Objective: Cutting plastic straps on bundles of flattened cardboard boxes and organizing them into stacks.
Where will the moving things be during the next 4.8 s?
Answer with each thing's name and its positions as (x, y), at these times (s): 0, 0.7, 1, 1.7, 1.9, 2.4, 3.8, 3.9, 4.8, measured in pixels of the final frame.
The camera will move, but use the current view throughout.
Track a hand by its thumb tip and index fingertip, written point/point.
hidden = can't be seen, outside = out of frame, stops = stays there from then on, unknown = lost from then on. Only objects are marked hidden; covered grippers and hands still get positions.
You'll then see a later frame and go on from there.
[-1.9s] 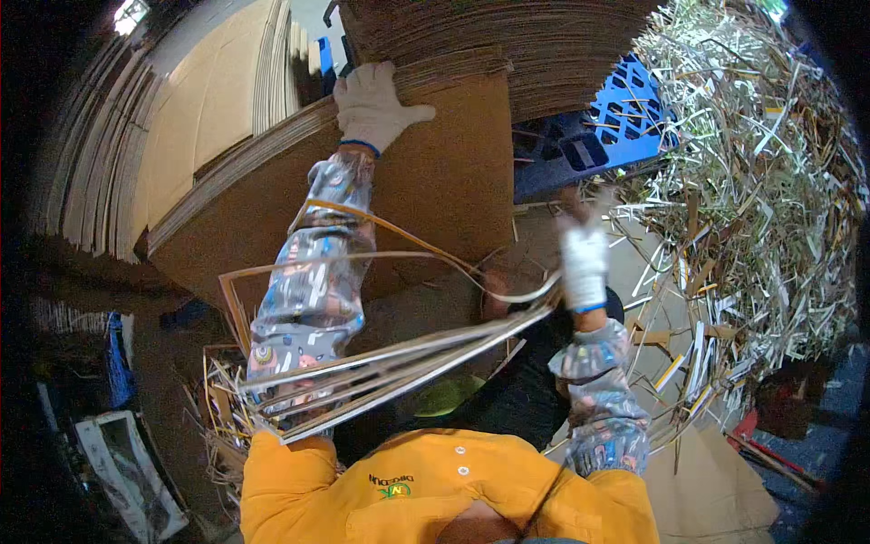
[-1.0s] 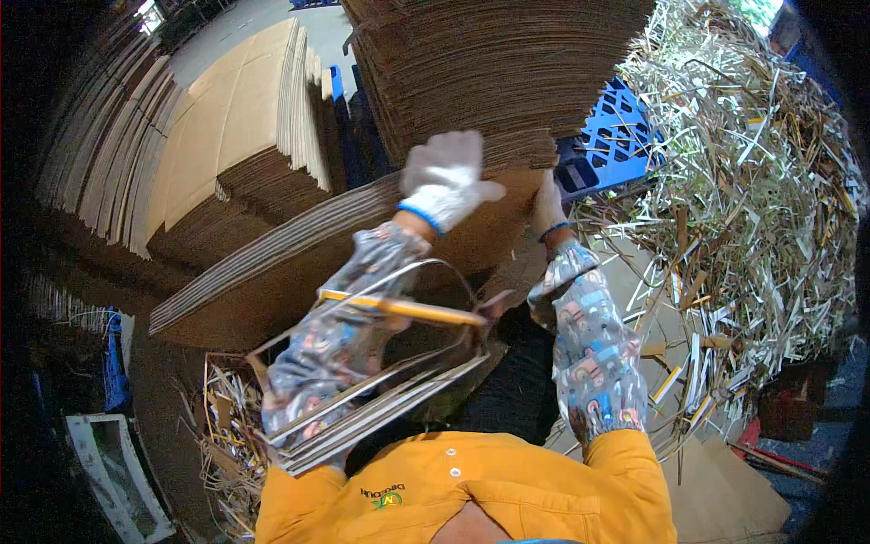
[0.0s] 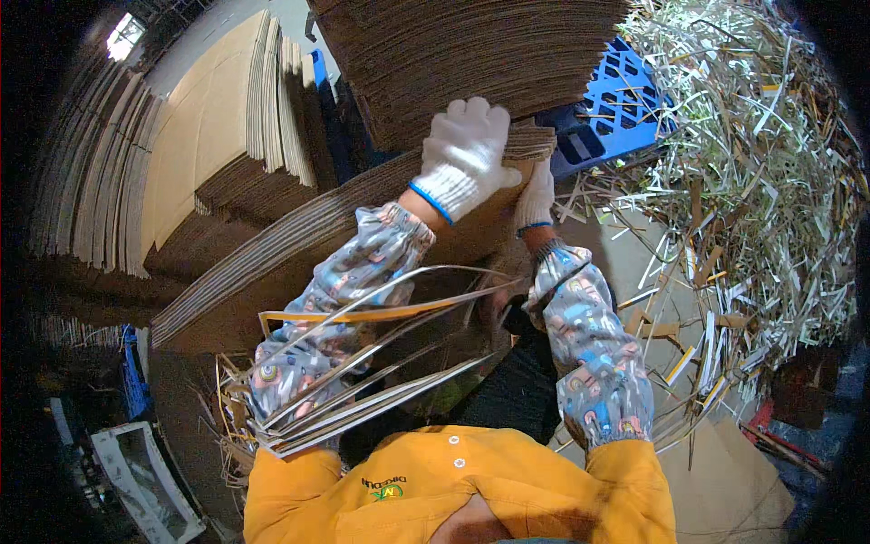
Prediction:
bundle of flattened cardboard sheets: (356, 224) (352, 240) (340, 244) (348, 253) (362, 250) (343, 262) (331, 234) (330, 230) (333, 242)
bunch of long cardboard edge trimmings: hidden (378, 204) (336, 213) (347, 221) (331, 253) (332, 225) (340, 154) (354, 150) (381, 208)
left hand: (515, 169)/(495, 128) (464, 212)/(459, 177) (422, 210)/(403, 164) (461, 219)/(444, 188) (419, 334)/(415, 316) (266, 306)/(240, 267) (356, 189)/(324, 144) (366, 189)/(332, 145) (348, 186)/(338, 157)
right hand: (544, 147)/(518, 144) (548, 159)/(522, 156) (521, 154)/(505, 149) (553, 158)/(541, 151) (556, 147)/(536, 142) (556, 156)/(535, 152) (408, 180)/(440, 137) (411, 181)/(444, 139) (388, 262)/(388, 223)

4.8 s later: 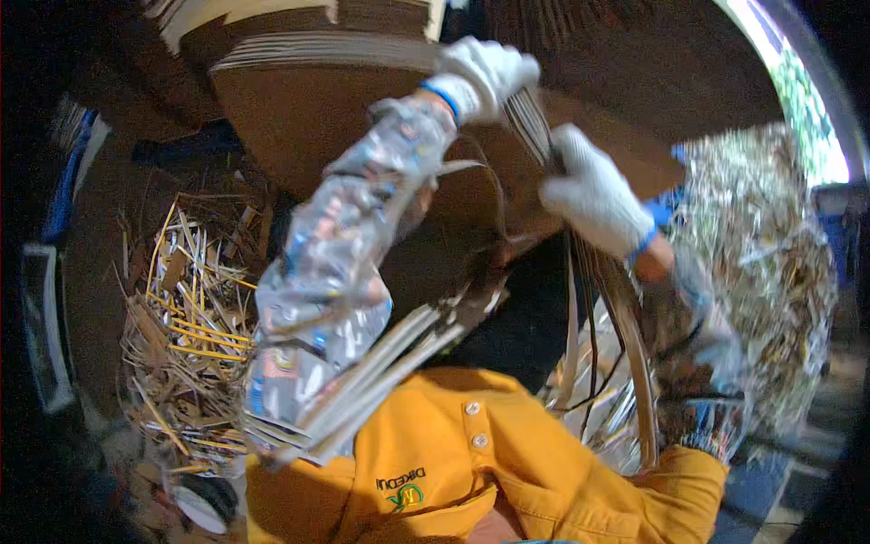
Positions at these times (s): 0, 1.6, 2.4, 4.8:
bundle of flattened cardboard sheets: (449, 136) (420, 149) (378, 146) (445, 154)
bunch of long cardboard edge trimmings: (544, 143) (306, 280) (267, 145) hidden
left hand: (507, 104)/(517, 77) (255, 85)/(262, 78) (122, 206)/(119, 199) (198, 130)/(227, 123)
right hand: (546, 187)/(553, 158) (288, 348)/(294, 298) (509, 106)/(525, 113) (457, 105)/(488, 113)

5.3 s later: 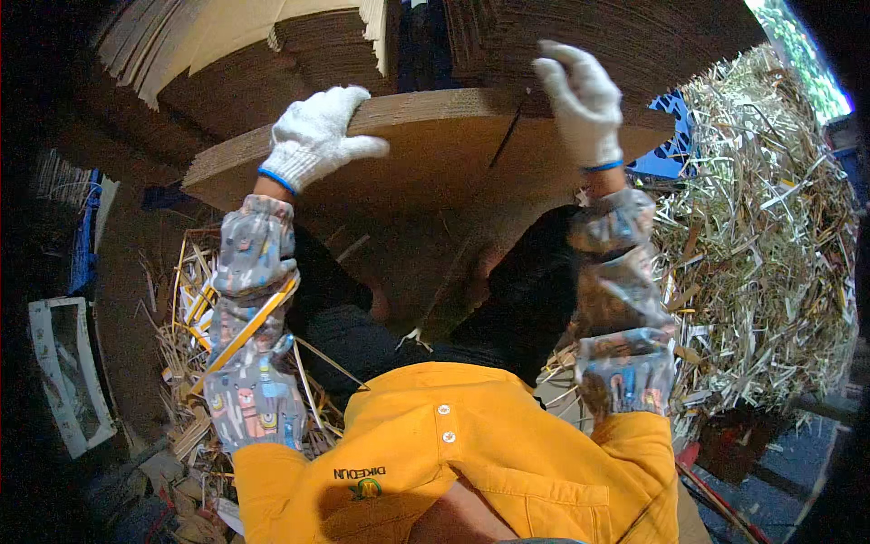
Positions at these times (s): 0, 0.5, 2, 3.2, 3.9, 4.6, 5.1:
bundle of flattened cardboard sheets: (435, 143) (435, 148) (414, 149) (421, 150) (456, 160) (475, 164) (469, 208)
left hand: (382, 144)/(361, 95) (380, 96)/(370, 82) (382, 78)/(364, 83) (384, 81)/(363, 87) (355, 119)/(350, 82) (351, 200)/(349, 144) (174, 269)/(177, 241)
right hand: (535, 65)/(543, 47) (557, 115)/(560, 91) (531, 82)/(533, 74) (526, 89)/(535, 74) (620, 174)/(622, 155) (605, 188)/(604, 172) (693, 170)/(686, 157)

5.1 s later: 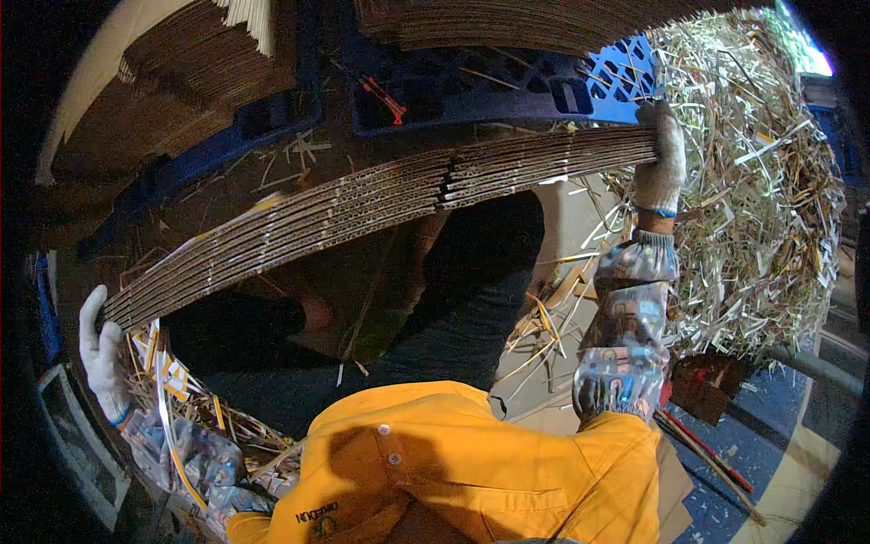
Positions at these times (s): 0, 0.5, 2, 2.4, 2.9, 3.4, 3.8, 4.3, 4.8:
bundle of flattened cardboard sheets: (381, 201) (377, 188) (293, 201) (356, 188) (361, 123) (372, 140) (374, 144) (375, 149) (368, 140)
red and black utility knife: (382, 98) (382, 98) (441, 41) (683, 167) (620, 200) (610, 213) (606, 227) stops
left hand: (108, 327)/(103, 292) (97, 267)/(102, 262) (262, 263)/(270, 217) (295, 226)/(317, 180) (289, 149)/(311, 85) (284, 189)/(313, 134) (283, 202)/(321, 156) (278, 225)/(314, 179) (297, 199)/(281, 187)
right hand: (669, 123)/(659, 105) (673, 140)/(658, 126) (377, 23)/(399, 2) (650, 202)/(655, 172) (600, 231)/(607, 207) (586, 256)/(617, 207) (579, 270)/(614, 225) stops

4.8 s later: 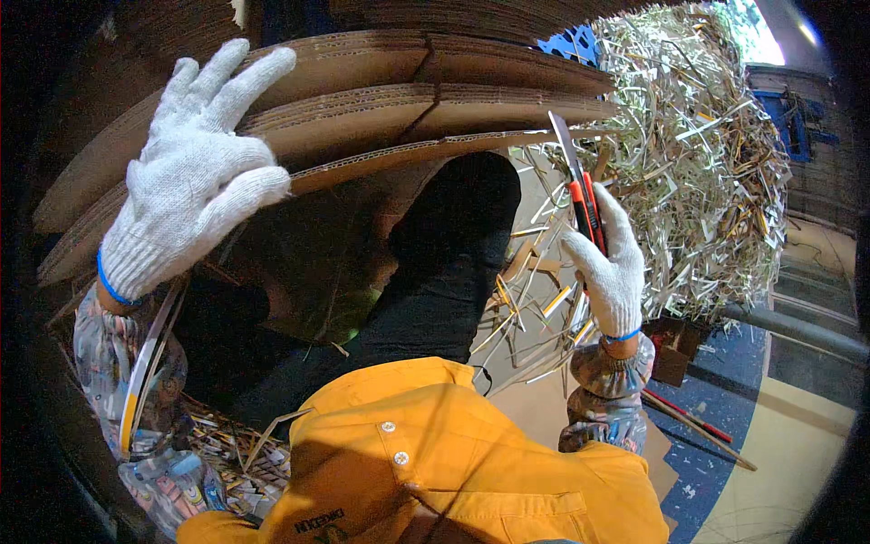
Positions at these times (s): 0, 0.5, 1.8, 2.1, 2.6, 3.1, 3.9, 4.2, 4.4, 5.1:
bundle of flattened cardboard sheets: (347, 109) (356, 99) (351, 106) (362, 113) (362, 121) (353, 118) (354, 122) (334, 125) (136, 257) (136, 257)
red and black utility knife: (580, 197) (575, 192) (577, 168) (569, 186) (577, 189) (571, 183) (588, 160) (576, 159) (506, 186) (474, 147)
left hand: (263, 178)/(241, 167) (262, 172)/(228, 158) (230, 146)/(262, 113) (237, 155)/(273, 121) (237, 158)/(272, 130) (242, 156)/(273, 127) (244, 157)/(278, 127) (250, 152)/(285, 109) (260, 144)/(270, 87) (273, 353)/(253, 368)
right hand: (563, 239)/(585, 197) (560, 236)/(591, 187) (564, 206)/(586, 163) (554, 230)/(585, 178) (562, 230)/(585, 180) (560, 235)/(574, 181) (578, 196)/(589, 149) (568, 207)/(585, 148) (513, 246)/(518, 172) (469, 216)/(483, 134)

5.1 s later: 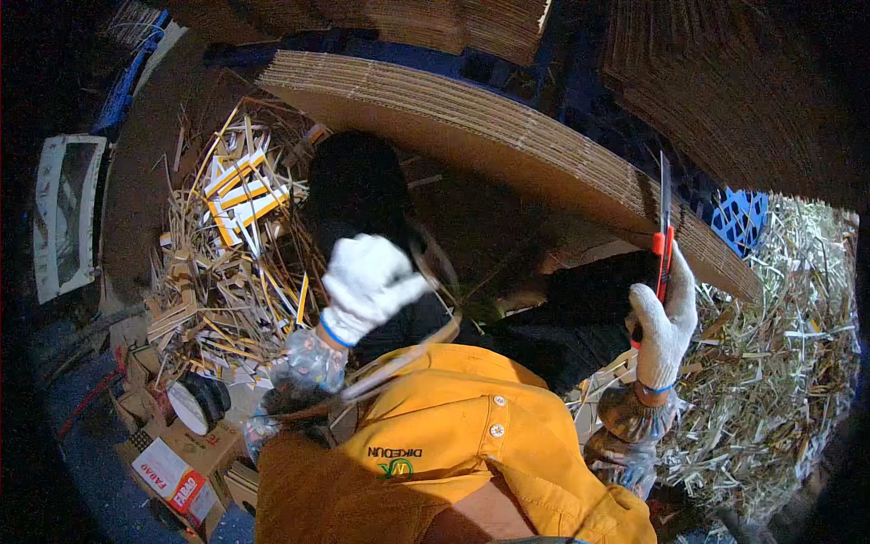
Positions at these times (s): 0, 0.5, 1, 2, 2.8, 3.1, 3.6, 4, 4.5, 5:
red and black utility knife: (663, 248) (624, 226) (539, 286) (611, 241) (614, 241) (609, 247) (610, 223) (620, 227) (604, 229) (567, 261)
left hand: (425, 285)/(398, 284) (163, 248)/(167, 236) (263, 147)/(244, 127) (452, 88)/(443, 62) (453, 80)/(450, 50) (455, 74)/(451, 44) (455, 59)/(447, 27) stops
right hand: (637, 289)/(671, 243) (603, 281)/(645, 211) (547, 346)/(568, 261) (594, 300)/(634, 226) (598, 305)/(632, 228) (595, 312)/(629, 234) (594, 290)/(629, 216) (599, 290)/(639, 218) (588, 293)/(624, 218) (568, 324)/(598, 237)

